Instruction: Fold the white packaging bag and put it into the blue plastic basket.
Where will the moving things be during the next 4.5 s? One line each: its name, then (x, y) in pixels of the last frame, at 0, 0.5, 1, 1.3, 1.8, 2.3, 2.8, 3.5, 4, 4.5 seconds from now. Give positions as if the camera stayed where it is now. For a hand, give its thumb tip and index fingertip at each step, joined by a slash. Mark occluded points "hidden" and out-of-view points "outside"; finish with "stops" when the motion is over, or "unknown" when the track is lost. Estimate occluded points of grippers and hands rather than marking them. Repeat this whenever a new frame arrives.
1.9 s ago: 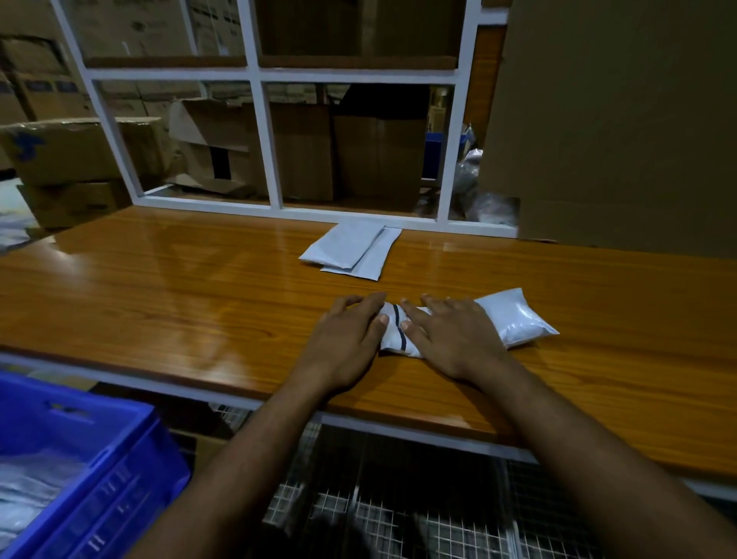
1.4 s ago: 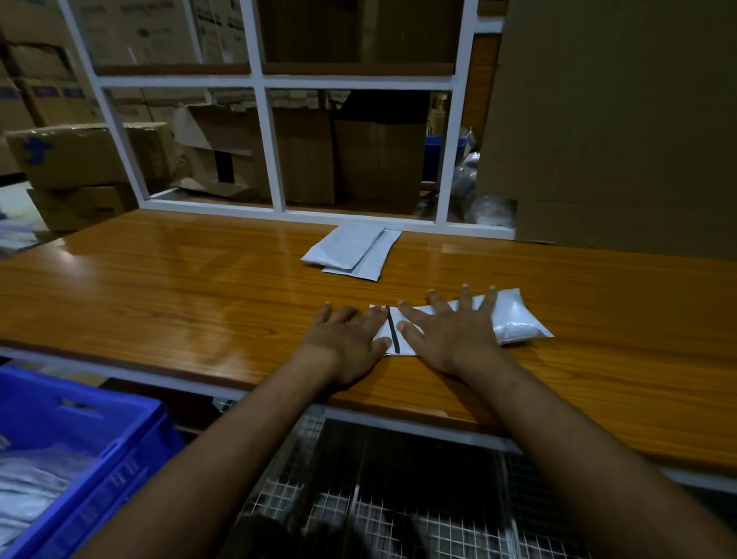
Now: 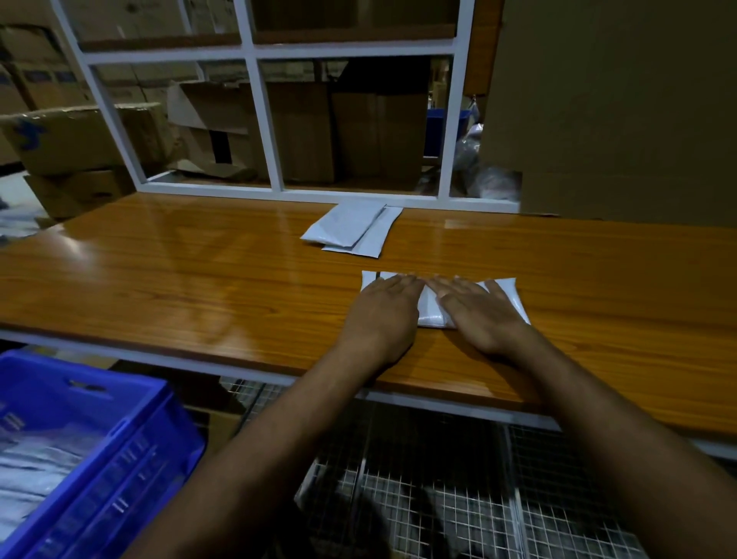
left hand: (413, 299)/(420, 267) (413, 302)/(415, 276) (419, 286)/(410, 274) (418, 287)/(409, 271) (417, 289)/(409, 268) (457, 290)/(446, 270) (462, 297)/(447, 274) (403, 287)/(402, 276) (406, 290)/(403, 273) (392, 269)/(394, 254)
right hand: (442, 293)/(429, 273) (432, 301)/(430, 276) (455, 290)/(459, 268) (446, 296)/(449, 276) (473, 298)/(477, 274) (478, 297)/(479, 272) (476, 298)/(479, 273) (417, 303)/(418, 277) (452, 300)/(459, 273) (487, 279)/(486, 257)

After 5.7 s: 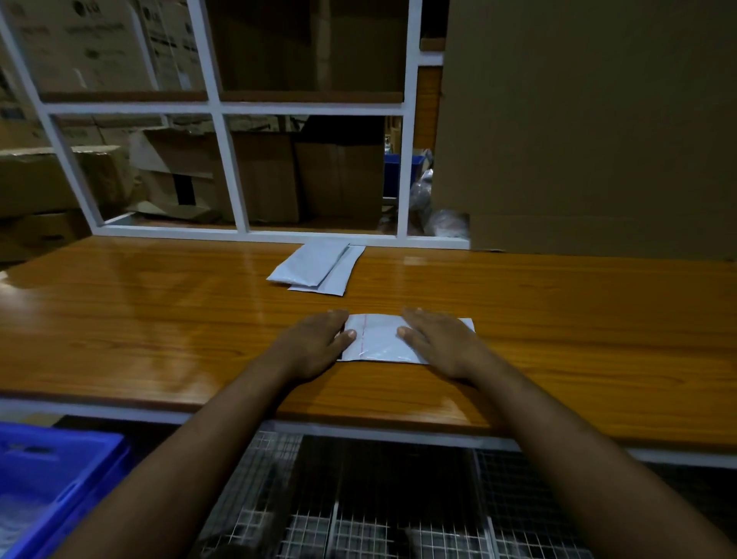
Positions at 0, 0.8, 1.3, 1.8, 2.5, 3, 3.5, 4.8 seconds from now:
white packaging bag: (394, 338) (409, 347) (417, 388) (404, 358) (402, 358) (406, 361) (418, 360) (386, 352)
left hand: (355, 330)/(350, 308) (348, 360)/(342, 324) (302, 402)/(322, 387) (317, 328)/(311, 304) (376, 352)/(369, 326) (368, 360)/(357, 328) (386, 341)/(385, 311) (350, 331)/(353, 316)
right hand: (400, 330)/(403, 308) (459, 344)/(449, 311) (494, 403)/(484, 388) (464, 320)/(483, 305) (395, 348)/(400, 326) (452, 338)/(450, 321) (454, 347)/(447, 328) (364, 338)/(369, 319)

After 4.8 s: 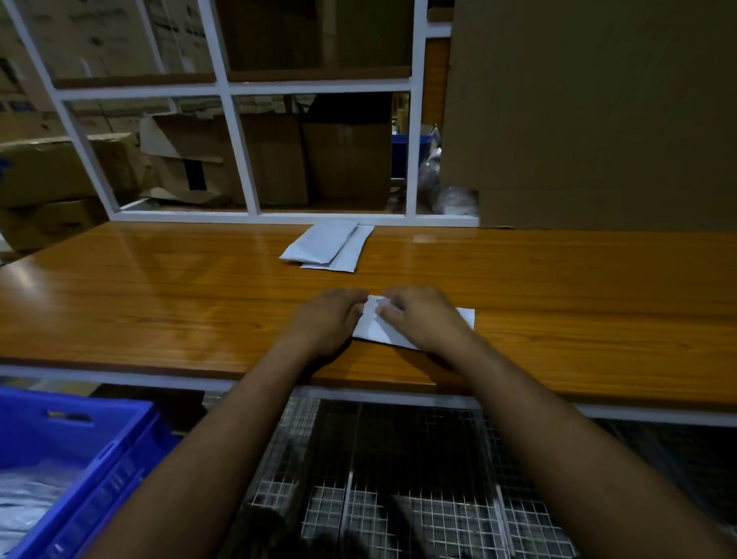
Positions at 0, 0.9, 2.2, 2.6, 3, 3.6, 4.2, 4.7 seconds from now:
white packaging bag: (397, 323) (402, 322) outside (3, 457) (54, 477) hidden hidden hidden
left hand: (362, 303)/(365, 289) (357, 316)/(344, 290) outside outside (19, 485)/(60, 457) (99, 468)/(79, 472) (94, 458)/(74, 475) (71, 465)/(67, 472)
right hand: (376, 308)/(380, 292) (425, 346)/(453, 298) (114, 402)/(109, 374) (59, 484)/(87, 421) (60, 476)/(78, 420) (69, 453)/(83, 402) (69, 454)/(81, 404) (60, 457)/(76, 404)

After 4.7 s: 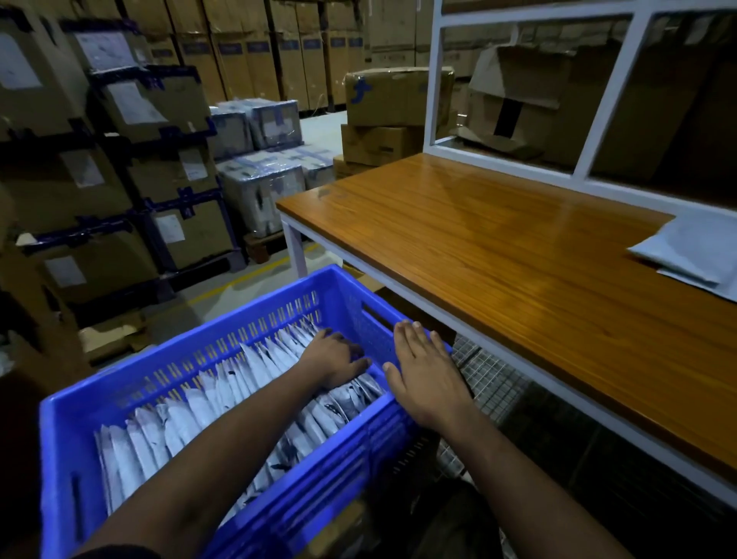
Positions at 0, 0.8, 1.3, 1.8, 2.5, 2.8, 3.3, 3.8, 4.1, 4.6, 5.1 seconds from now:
white packaging bag: (691, 247) (691, 247) (691, 247) (698, 251) outside outside outside outside outside outside outside
left hand: (371, 357)/(360, 356) (455, 283)/(454, 271) (717, 321)/(712, 278) outside/(723, 278) outside outside outside outside outside outside outside
right hand: (387, 359)/(401, 319) (515, 337)/(539, 269) outside outside outside outside outside outside outside outside outside

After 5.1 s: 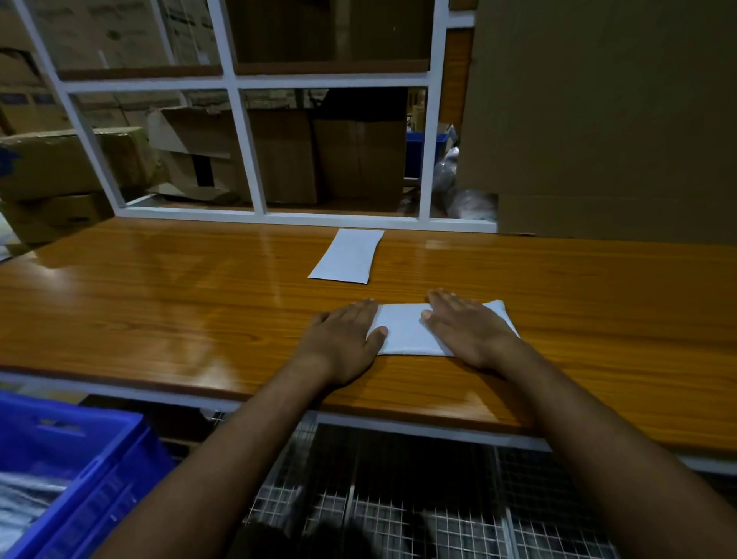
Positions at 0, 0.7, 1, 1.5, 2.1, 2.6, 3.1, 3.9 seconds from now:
white packaging bag: (426, 328) (424, 329) (422, 331) (449, 332) (429, 376) (427, 333) (428, 344) (421, 345)
left hand: (385, 324)/(377, 297) (391, 323)/(386, 298) (391, 325)/(373, 297) (414, 328)/(415, 305) (357, 432)/(373, 359) (352, 311)/(334, 288) (378, 319)/(381, 307) (378, 333)/(382, 310)
right hand: (427, 310)/(433, 291) (435, 334)/(439, 297) (442, 327)/(460, 290) (489, 342)/(499, 300) (516, 434)/(489, 350) (504, 336)/(513, 303) (394, 326)/(400, 299) (434, 339)/(438, 312)

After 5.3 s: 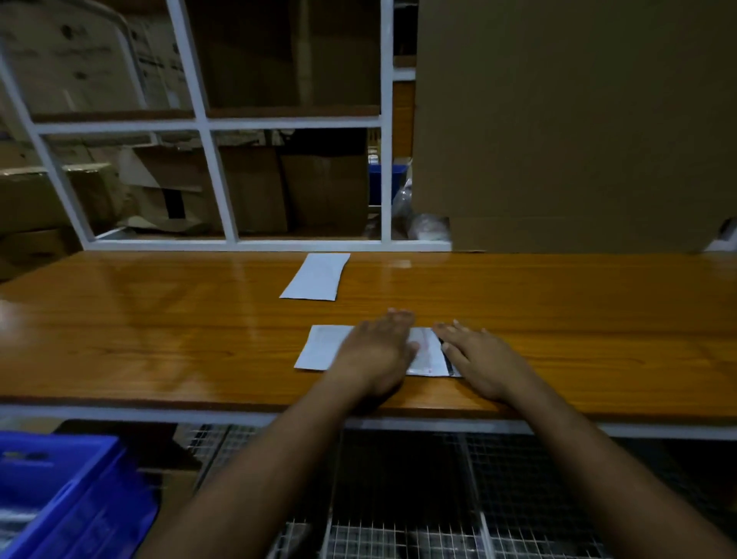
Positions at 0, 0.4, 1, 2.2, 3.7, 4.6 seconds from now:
white packaging bag: (383, 350) (380, 350) (386, 348) (368, 348) (382, 350) (382, 350)
left hand: (420, 339)/(414, 307) (387, 336)/(356, 315) (317, 335)/(318, 321) (321, 337)/(321, 315) (336, 339)/(336, 322) (334, 336)/(309, 311)
right hand: (444, 343)/(433, 321) (442, 342)/(430, 321) (336, 332)/(337, 314) (405, 333)/(416, 309) (353, 340)/(368, 317) (439, 337)/(447, 318)

